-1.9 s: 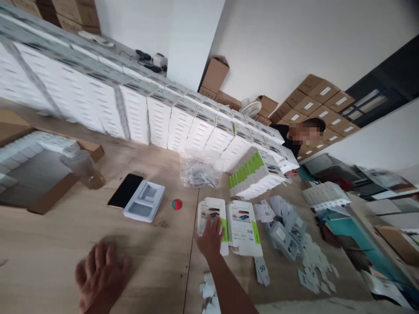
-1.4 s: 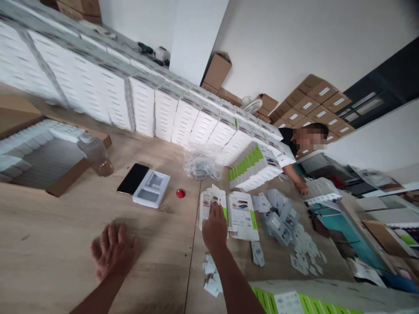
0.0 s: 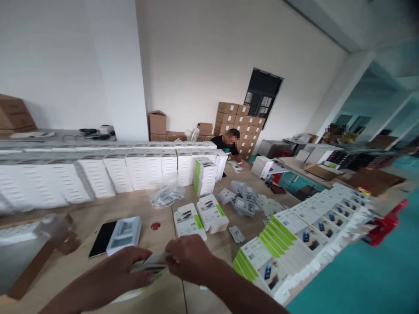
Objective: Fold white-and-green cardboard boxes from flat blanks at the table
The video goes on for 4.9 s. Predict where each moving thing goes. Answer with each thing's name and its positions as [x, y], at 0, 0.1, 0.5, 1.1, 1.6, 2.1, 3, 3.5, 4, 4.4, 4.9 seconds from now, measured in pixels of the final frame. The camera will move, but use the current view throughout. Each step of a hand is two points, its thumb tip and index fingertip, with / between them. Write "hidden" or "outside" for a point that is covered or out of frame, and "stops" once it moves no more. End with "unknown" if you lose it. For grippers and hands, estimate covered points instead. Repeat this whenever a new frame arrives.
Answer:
white-and-green cardboard box: [145, 275] [143, 270] [144, 281] [123, 311] [114, 271] outside outside outside [133, 290] [152, 281] outside
right hand: [170, 257]/[171, 253] [164, 261]/[166, 254] [162, 263]/[163, 258] [160, 263]/[160, 259] [158, 264]/[155, 265] [156, 276]/[147, 276] [181, 275]/[178, 274] outside/[200, 309] outside [183, 259]/[182, 262] [202, 262]/[196, 259]

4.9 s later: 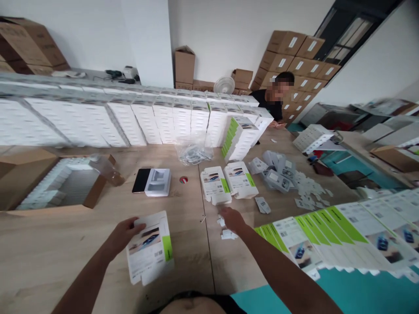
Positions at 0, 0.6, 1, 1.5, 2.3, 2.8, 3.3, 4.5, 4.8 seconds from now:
small white plastic hang tab: hidden hidden hidden hidden hidden [232, 246] [206, 247] [184, 227] [173, 237]
left hand: [149, 222]/[146, 225] [202, 222]/[201, 212] [211, 222]/[212, 222] [220, 229]/[223, 231] [223, 230]/[226, 231] [233, 244]/[237, 244] [206, 243]/[210, 248] [181, 224]/[183, 228] [169, 235]/[171, 237]
right hand: [226, 221]/[220, 217] [214, 214]/[211, 215] [220, 220]/[216, 221] [231, 235]/[228, 237] [247, 217]/[244, 218] [235, 253]/[231, 246] [214, 242]/[208, 237] [214, 229]/[212, 231] [214, 238]/[210, 238]

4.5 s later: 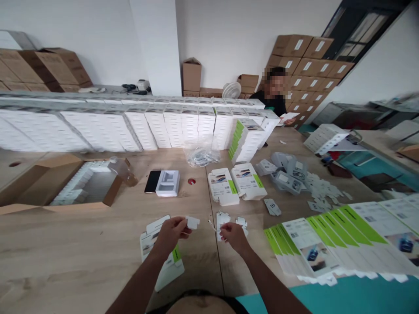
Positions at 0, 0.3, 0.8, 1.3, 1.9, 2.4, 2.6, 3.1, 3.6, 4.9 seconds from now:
white-and-green cardboard box: [160, 251] [160, 251] [160, 251] [163, 254] [176, 234] [182, 214] [179, 219] [175, 229] [180, 224] [183, 214]
small white plastic hang tab: [192, 223] [182, 233] [184, 249] [175, 255] [186, 211] [182, 193] [178, 195] [169, 204] [168, 204] hidden
left hand: [190, 220]/[192, 224] [179, 231]/[180, 234] [179, 248]/[182, 252] [149, 236]/[137, 232] [153, 222]/[163, 208] [161, 201]/[181, 180] [151, 213]/[176, 187] [136, 215]/[166, 197] [142, 220]/[176, 190] [172, 213]/[187, 187]
right hand: [222, 229]/[220, 230] [222, 237]/[218, 238] [198, 241]/[196, 238] [179, 256]/[178, 257] [194, 212]/[192, 210] [216, 194]/[192, 201] [217, 200]/[190, 210] [215, 209]/[185, 216] [216, 195]/[186, 206] [203, 189]/[191, 176]

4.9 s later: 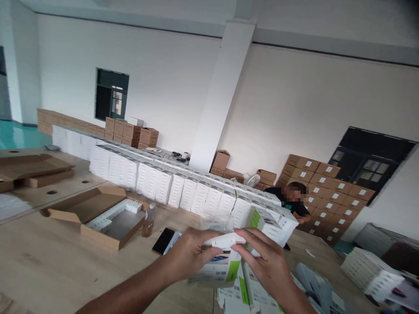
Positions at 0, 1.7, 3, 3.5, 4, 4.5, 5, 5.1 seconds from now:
white-and-green cardboard box: [219, 262] [192, 284] [217, 284] [219, 300] [219, 302] [215, 303] stops
left hand: [222, 251]/[230, 240] [188, 267]/[208, 274] [206, 265]/[204, 241] [210, 283]/[214, 267] [211, 281]/[215, 266] [213, 283]/[217, 252] [210, 275]/[217, 259] [209, 271]/[214, 255]
right hand: [238, 245]/[236, 234] [206, 266]/[209, 257] [238, 291]/[240, 256] [243, 277]/[240, 268] [242, 273]/[244, 283] [233, 279]/[236, 292] [239, 284]/[231, 284] [240, 283]/[228, 277]

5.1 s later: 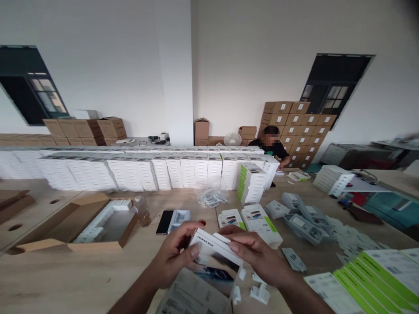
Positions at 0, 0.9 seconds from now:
white-and-green cardboard box: [204, 276] [213, 273]
left hand: [197, 248]/[201, 230] [203, 270]/[210, 250]
right hand: [230, 247]/[217, 246] [223, 268]/[219, 252]

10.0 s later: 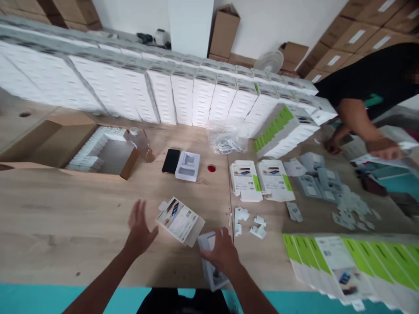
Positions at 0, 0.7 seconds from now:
white-and-green cardboard box: [180, 221] [163, 235]
left hand: [159, 224]/[147, 204] [160, 266]/[147, 200]
right hand: [206, 252]/[215, 230] [217, 267]/[215, 231]

